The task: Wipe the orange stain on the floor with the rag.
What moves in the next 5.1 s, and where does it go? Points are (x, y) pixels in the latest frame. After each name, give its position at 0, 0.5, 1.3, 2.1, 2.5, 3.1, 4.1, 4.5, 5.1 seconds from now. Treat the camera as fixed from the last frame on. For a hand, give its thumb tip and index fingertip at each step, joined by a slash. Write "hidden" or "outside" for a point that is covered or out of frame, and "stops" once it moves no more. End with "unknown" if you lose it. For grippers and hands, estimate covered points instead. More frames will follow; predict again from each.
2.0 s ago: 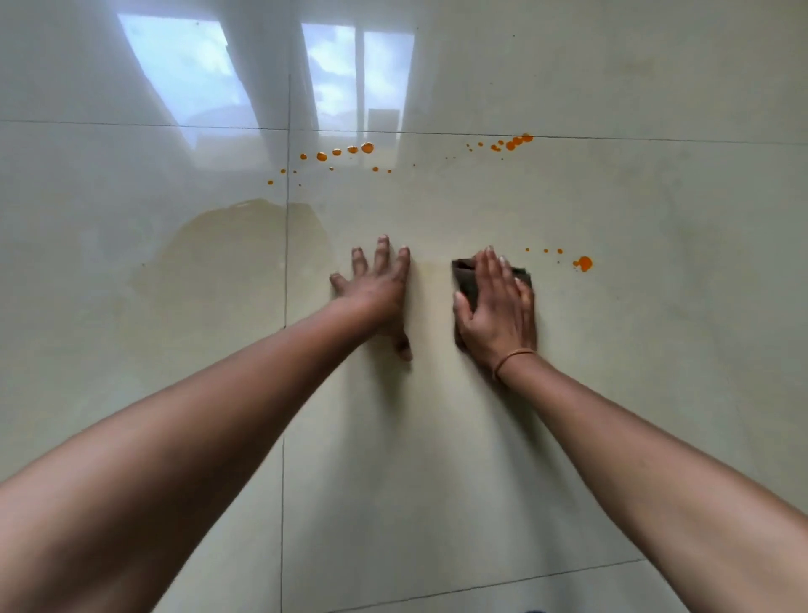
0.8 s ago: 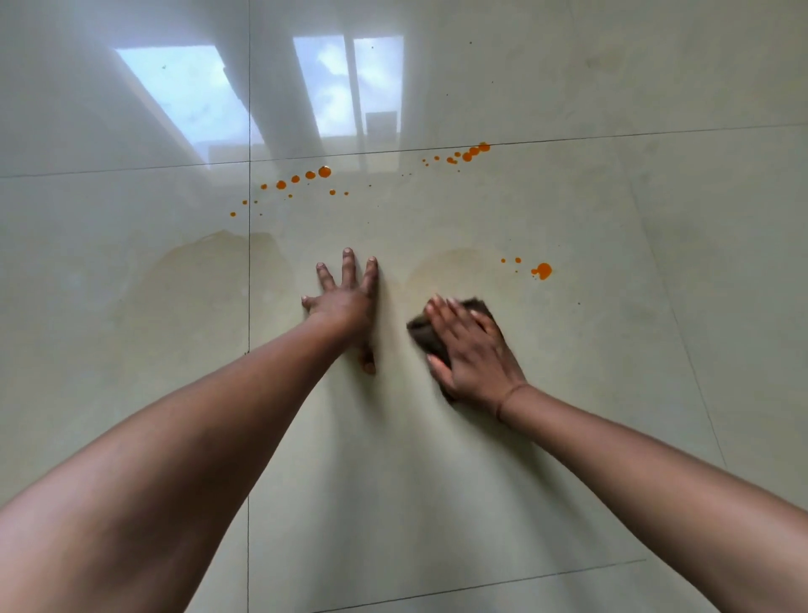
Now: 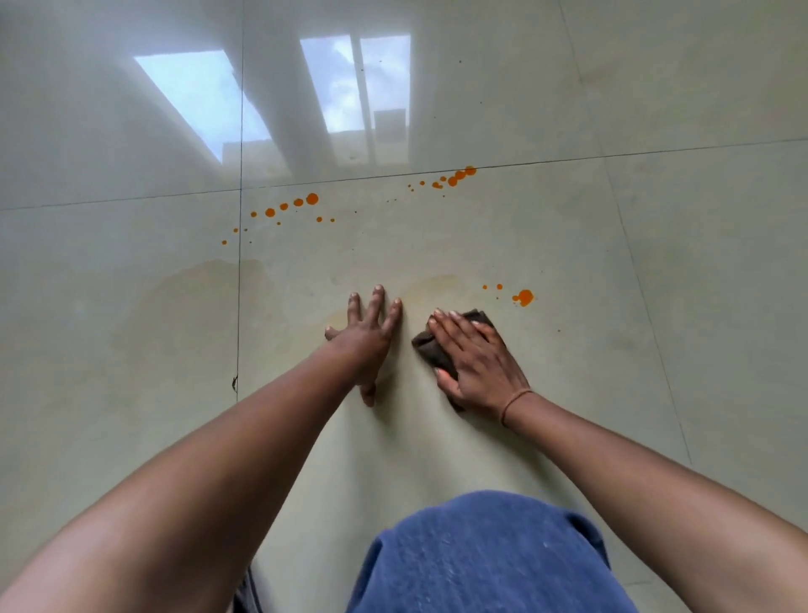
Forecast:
dark brown rag: (452, 348) (450, 313) (463, 304) (418, 286) (361, 296) (385, 316) (279, 313) (238, 221) (286, 212)
left hand: (375, 405)/(393, 298) (370, 404)/(392, 298) (403, 385)/(416, 282) (365, 366)/(332, 268) (315, 377)/(266, 287) (284, 379)/(245, 287) (241, 347)/(201, 255) (245, 347)/(187, 258) (236, 326)/(193, 254)
right hand: (439, 367)/(438, 320) (425, 323)/(442, 286) (444, 311)/(465, 275) (396, 299)/(414, 260) (340, 315)/(356, 272) (370, 338)/(373, 292) (278, 340)/(258, 299) (220, 236)/(224, 198) (263, 229)/(270, 195)

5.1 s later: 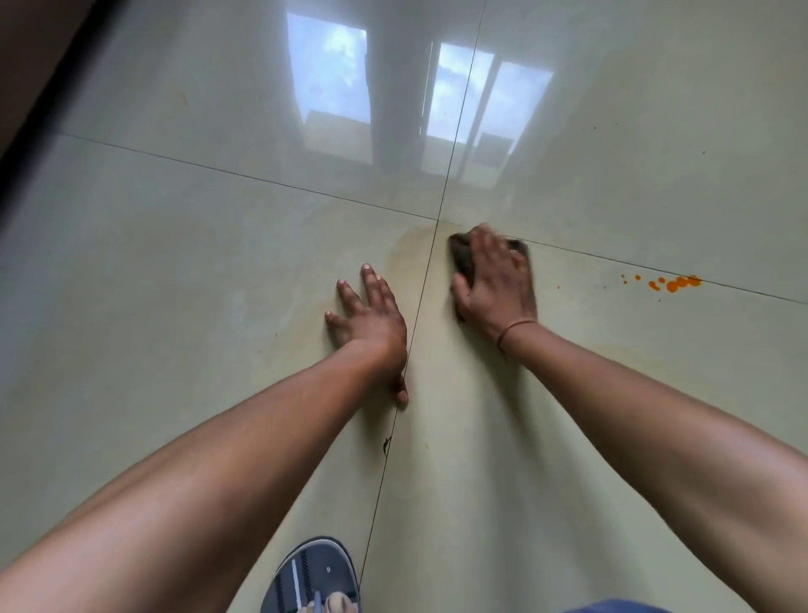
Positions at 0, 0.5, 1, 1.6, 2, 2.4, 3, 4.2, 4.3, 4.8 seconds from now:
dark brown rag: (485, 265) (455, 309) (447, 249) (525, 256) (553, 297) (573, 334) (688, 282) (674, 253) (638, 290) (681, 318)
left hand: (393, 372)/(371, 278) (405, 320)/(407, 208) (404, 309)/(407, 207) (418, 309)/(420, 206) (515, 292)/(548, 199) (517, 299)/(551, 199) (566, 313)/(595, 218) (569, 313)/(599, 216) stops
right hand: (457, 278)/(467, 239) (444, 330)/(442, 280) (422, 258)/(446, 222) (498, 254)/(519, 228) (533, 307)/(547, 269) (552, 352)/(565, 305) (662, 267)/(700, 258) (650, 246)/(682, 231) (614, 295)/(635, 261) (661, 317)/(681, 284)

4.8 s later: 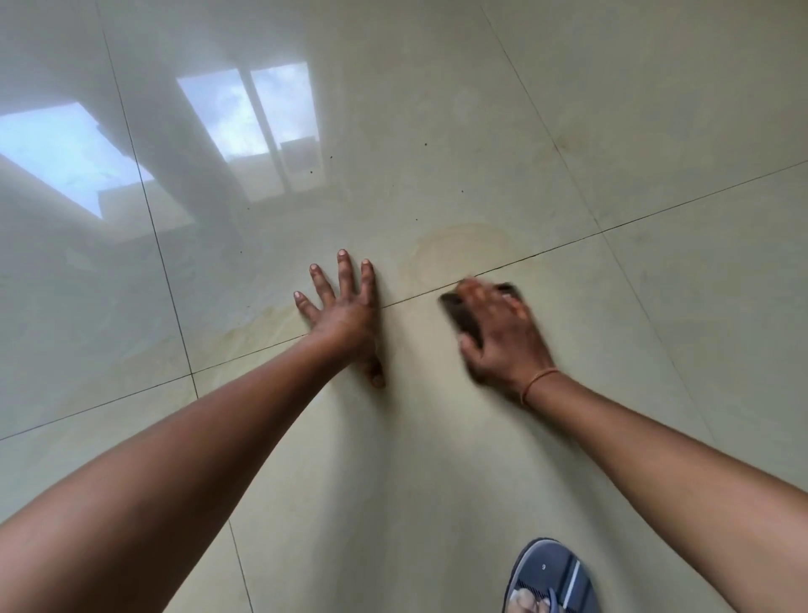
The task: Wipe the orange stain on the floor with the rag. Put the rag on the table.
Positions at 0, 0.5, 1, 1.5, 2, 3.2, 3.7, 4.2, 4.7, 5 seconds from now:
dark brown rag: (480, 320) (548, 333) (510, 394) (451, 358) (370, 573) hidden hidden hidden hidden hidden
left hand: (379, 380)/(362, 261) (417, 406)/(444, 287) (411, 408)/(437, 289) (374, 388)/(343, 293) (271, 555)/(262, 493) unknown
right hand: (462, 332)/(467, 283) (517, 335)/(544, 299) (488, 408)/(496, 358) (416, 371)/(437, 327) (392, 456)/(334, 493) unknown

